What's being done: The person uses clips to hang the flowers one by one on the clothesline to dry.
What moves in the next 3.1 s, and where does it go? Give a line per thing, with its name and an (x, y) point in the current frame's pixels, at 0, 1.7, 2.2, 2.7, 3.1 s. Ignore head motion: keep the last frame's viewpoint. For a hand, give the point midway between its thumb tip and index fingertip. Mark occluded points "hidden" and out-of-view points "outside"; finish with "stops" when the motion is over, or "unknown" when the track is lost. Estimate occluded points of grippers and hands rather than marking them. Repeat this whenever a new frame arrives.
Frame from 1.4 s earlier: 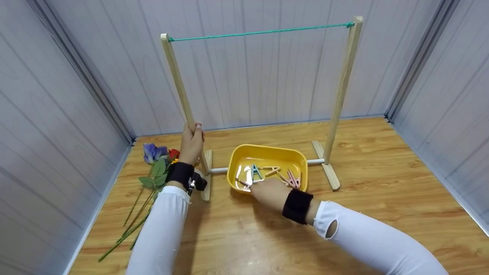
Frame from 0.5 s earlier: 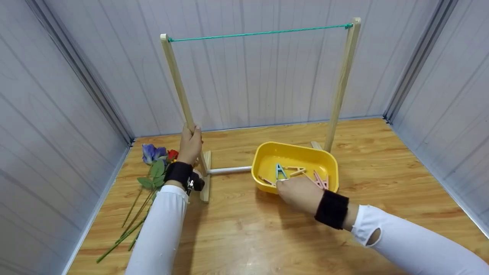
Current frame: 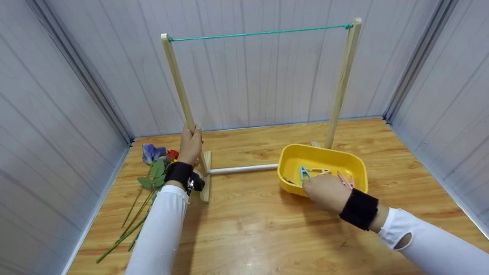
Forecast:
yellow plastic basin: (322, 171) hidden (370, 175) stops

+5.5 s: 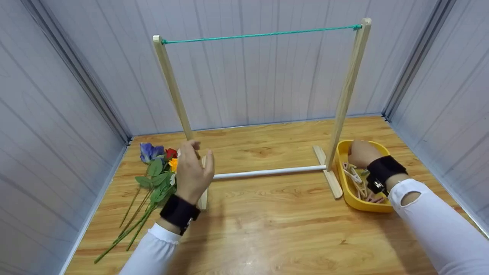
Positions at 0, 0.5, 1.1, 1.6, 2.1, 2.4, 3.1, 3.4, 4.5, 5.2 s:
white clip: (353, 173) hidden hidden (357, 158) (349, 152) (334, 145) (301, 164) (294, 167) (283, 182) (282, 186)
left hand: (203, 146) (227, 164) (231, 173) (231, 175) (236, 172) (244, 168) (273, 172) (281, 175) (272, 186) (272, 187)
right hand: (351, 159) (347, 169) (347, 166) (352, 158) (341, 145) (329, 140) (298, 158) (292, 161) (280, 178) (283, 187)

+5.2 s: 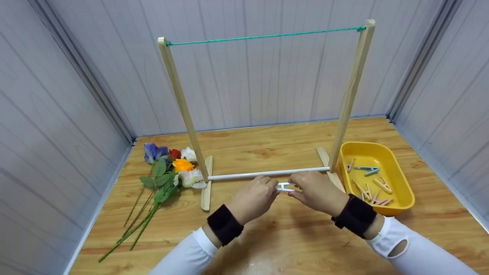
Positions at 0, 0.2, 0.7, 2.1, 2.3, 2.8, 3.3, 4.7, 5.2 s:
white clip: (285, 187) (285, 188) (289, 183) (295, 189) (296, 189) (295, 190) (296, 191) stops
orange flower with stem: (158, 193) (158, 193) (158, 193) (158, 193) (158, 193) (158, 193) (158, 193) (155, 185) (154, 179)
left hand: (275, 189) (276, 186) (260, 177) (173, 193) (169, 201) (159, 210) (154, 208) (145, 193) (148, 183)
right hand: (286, 188) (288, 189) (294, 187) (299, 193) (299, 194) stops

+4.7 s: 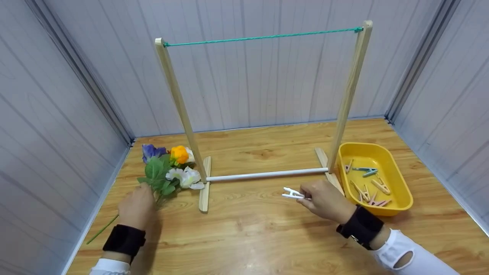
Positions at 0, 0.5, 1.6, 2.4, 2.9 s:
orange flower with stem: (151, 187) (149, 181) (144, 181) (141, 166) (143, 152)
left hand: (143, 194) (145, 185) (137, 186) (140, 166) (144, 146)

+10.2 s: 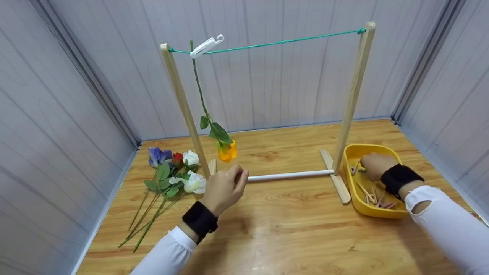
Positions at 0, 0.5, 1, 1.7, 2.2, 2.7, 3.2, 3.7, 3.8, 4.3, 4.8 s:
light blue clip: hidden hidden (364, 157) (342, 168) (317, 175) (298, 176) (291, 180) (286, 185) (285, 185) (284, 194) (288, 189)
left hand: (243, 174) (244, 177) (245, 179) (253, 183) (265, 185) (283, 180) (283, 184) (278, 187) (277, 188) (277, 196) (263, 192)
right hand: (366, 171) (361, 170) (360, 163) (338, 171) (316, 174) (302, 174) (292, 180) (285, 183) (285, 184) (287, 196) (292, 192)

